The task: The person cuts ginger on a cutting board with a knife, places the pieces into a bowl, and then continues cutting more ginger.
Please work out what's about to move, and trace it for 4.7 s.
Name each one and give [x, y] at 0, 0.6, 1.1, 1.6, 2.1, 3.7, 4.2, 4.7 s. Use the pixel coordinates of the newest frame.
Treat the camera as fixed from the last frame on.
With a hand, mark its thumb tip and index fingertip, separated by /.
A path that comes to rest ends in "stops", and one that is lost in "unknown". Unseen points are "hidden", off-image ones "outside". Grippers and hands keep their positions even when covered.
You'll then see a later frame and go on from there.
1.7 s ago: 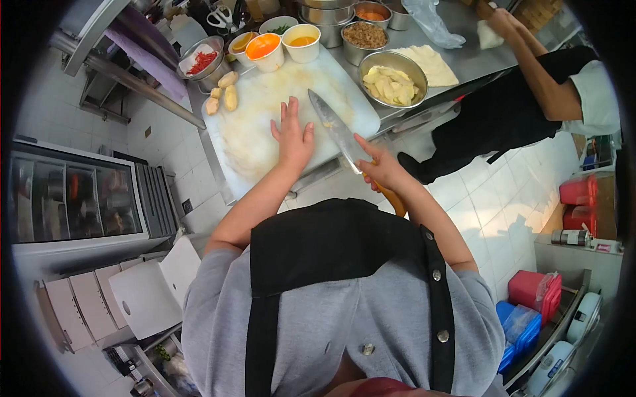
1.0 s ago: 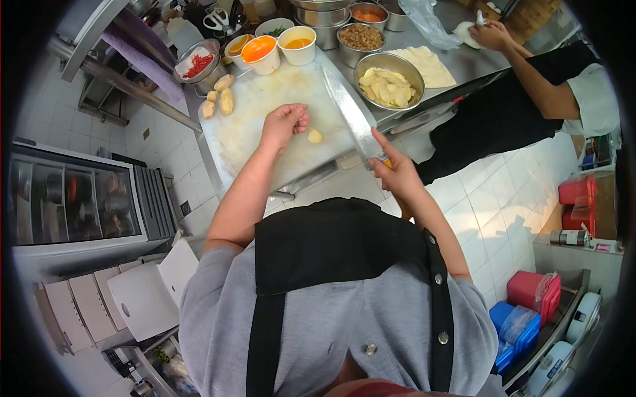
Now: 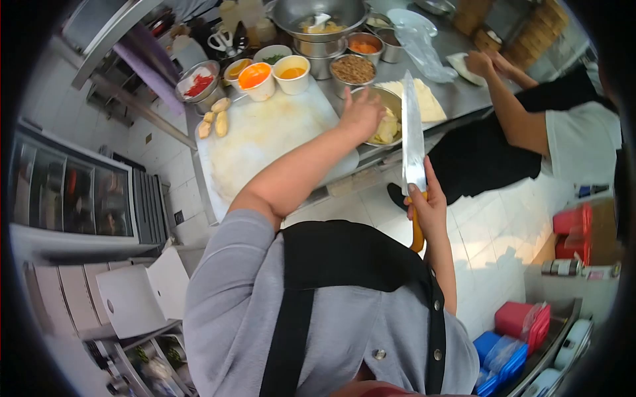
chef's knife with yellow handle: [414, 162] [346, 158] [299, 139] [298, 138] [300, 139] hidden [319, 152] [312, 169]
peeled ginger chunk: [204, 129] [204, 129] [204, 129] [204, 129] [204, 129] [204, 129] [283, 148] [295, 152]
left hand: [383, 111]/[381, 106] [274, 123]/[274, 109] [228, 125]/[218, 119] [213, 118]/[202, 114] [217, 133]/[208, 131] unknown
right hand: [411, 188]/[423, 162] [372, 188]/[367, 168] [319, 163]/[311, 147] stops

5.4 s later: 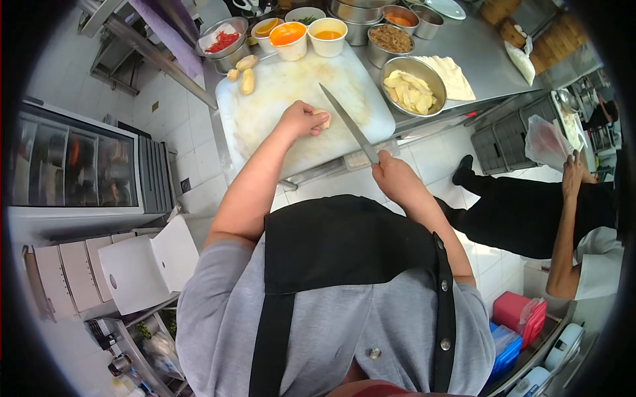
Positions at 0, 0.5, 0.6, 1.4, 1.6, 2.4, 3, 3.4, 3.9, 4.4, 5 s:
chef's knife with yellow handle: [361, 138] [361, 141] [362, 142] [357, 139] [351, 130] [357, 137] [350, 130] [343, 123] [345, 130] [353, 135] [353, 137]
right hand: [377, 165]/[384, 164] [378, 172]/[384, 170] [381, 175]/[386, 173] [377, 168]/[379, 165] [370, 159]/[373, 156] [379, 172]/[383, 170] [373, 165]/[377, 164] [363, 151]/[365, 148] [365, 158]/[368, 155] [374, 168]/[377, 165] [374, 172]/[379, 170]

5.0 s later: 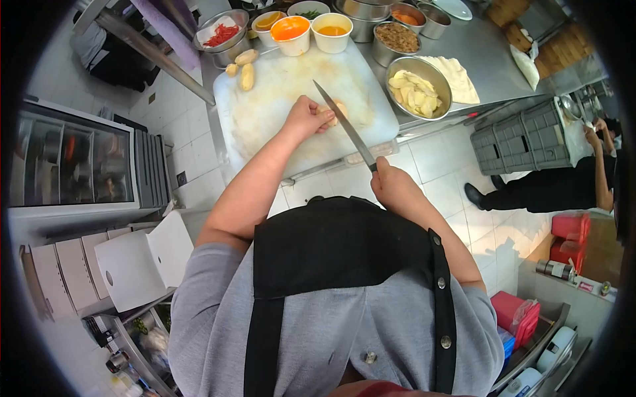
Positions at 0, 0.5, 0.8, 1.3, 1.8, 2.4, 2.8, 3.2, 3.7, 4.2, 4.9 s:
chef's knife with yellow handle: [357, 139] [348, 132] [355, 140] [348, 133] [357, 144] [362, 131] [372, 128] [377, 143] [402, 153] [366, 154] [474, 184]
peeled ginger chunk: [327, 115] [326, 115] [326, 114] [325, 116] [326, 116] [313, 115] hidden hidden hidden [318, 115] [318, 115]
bunch of ginger slices: [341, 109] [341, 109] [341, 109] [341, 109] [341, 109] [341, 109] [341, 109] [341, 109] [341, 109] [349, 119] [420, 85]
left hand: [333, 111]/[318, 109] [333, 112]/[318, 108] [332, 111]/[318, 110] [332, 112]/[317, 109] [332, 112]/[317, 110] [320, 118]/[305, 106] [350, 98]/[346, 79] [367, 111]/[371, 93] [336, 84]/[330, 78] [356, 102]/[339, 84] [426, 60]/[424, 54]
right hand: [377, 176]/[382, 174] [367, 162]/[369, 160] [376, 177]/[381, 175] [368, 167]/[372, 164] [379, 181]/[383, 179] [375, 165]/[382, 162] [389, 172]/[397, 167] [390, 170]/[390, 175] [409, 175]/[406, 180] [374, 168]/[375, 173] [469, 209]/[464, 214]

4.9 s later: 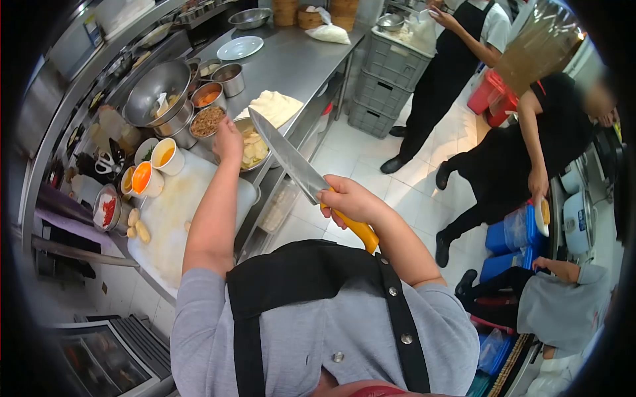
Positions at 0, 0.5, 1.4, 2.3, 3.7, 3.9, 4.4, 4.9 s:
chef's knife with yellow handle: [306, 177] [293, 180] [250, 215] [232, 226] [231, 226] [223, 223] [225, 224] [232, 226]
left hand: [230, 122]/[228, 118] [201, 158]/[200, 144] [200, 225]/[187, 213] [199, 217]/[199, 224] stops
right hand: [320, 196]/[322, 202] [315, 206]/[319, 209] [277, 229]/[283, 225] [267, 236]/[266, 230] [266, 236]/[264, 231] [257, 232]/[255, 228] [259, 234]/[257, 230] [265, 237]/[264, 232]

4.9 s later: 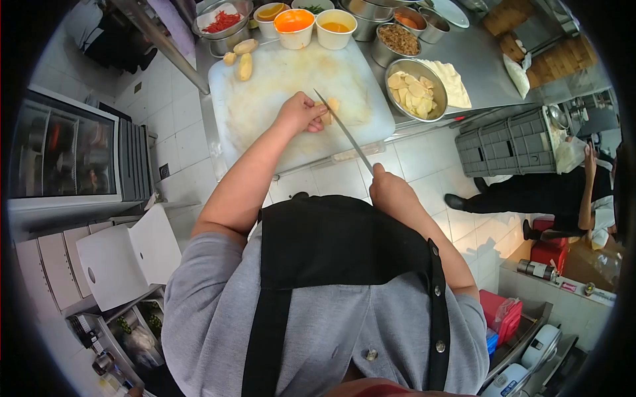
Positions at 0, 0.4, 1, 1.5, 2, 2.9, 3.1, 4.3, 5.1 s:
chef's knife with yellow handle: [356, 145] [352, 140] [352, 141] [346, 132] [352, 144] [340, 128] [347, 138] [338, 129] [340, 131]
right hand: [378, 183]/[379, 178] [376, 181]/[378, 175] [372, 177]/[376, 174] [369, 170]/[370, 164] [375, 183]/[376, 178] [363, 165]/[363, 158] [370, 178]/[371, 170] [361, 167]/[360, 160] [362, 169]/[363, 163]

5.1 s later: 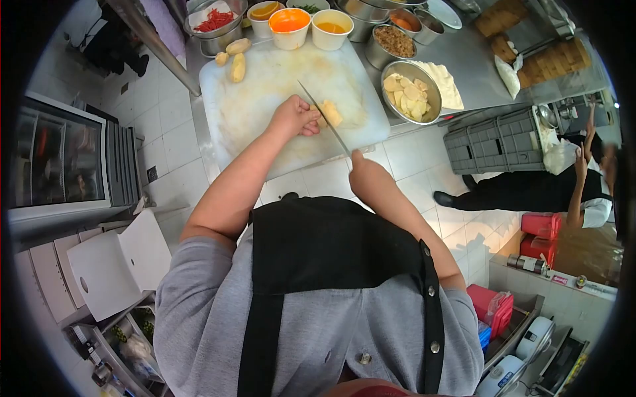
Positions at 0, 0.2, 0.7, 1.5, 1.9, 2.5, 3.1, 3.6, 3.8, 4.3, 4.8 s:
chef's knife with yellow handle: [337, 135] [333, 128] [343, 145] [338, 129] [359, 126] [396, 165] [384, 169] [384, 174] [385, 175] [386, 177] [380, 169]
peeled ginger chunk: [318, 117] [318, 118] [317, 117] [317, 118] [338, 122] [338, 122] [338, 122] [358, 130] [360, 130] [367, 128] [473, 71]
left hand: [318, 111]/[308, 110] [318, 111]/[308, 110] [318, 112]/[307, 110] [317, 112]/[308, 110] [332, 110]/[335, 93] [322, 81]/[322, 77] [322, 115]/[327, 96] [322, 118]/[334, 104] [325, 121]/[339, 108] [333, 119]/[337, 109] [446, 70]/[437, 60]
right hand: [359, 172]/[359, 166] [355, 164]/[356, 158] [365, 186]/[369, 182] [355, 162]/[358, 157] [372, 157]/[380, 150] [404, 195]/[406, 188] [392, 192]/[390, 193] [388, 194]/[386, 190] [389, 195]/[388, 194] [390, 199]/[388, 197] [384, 197]/[383, 194]

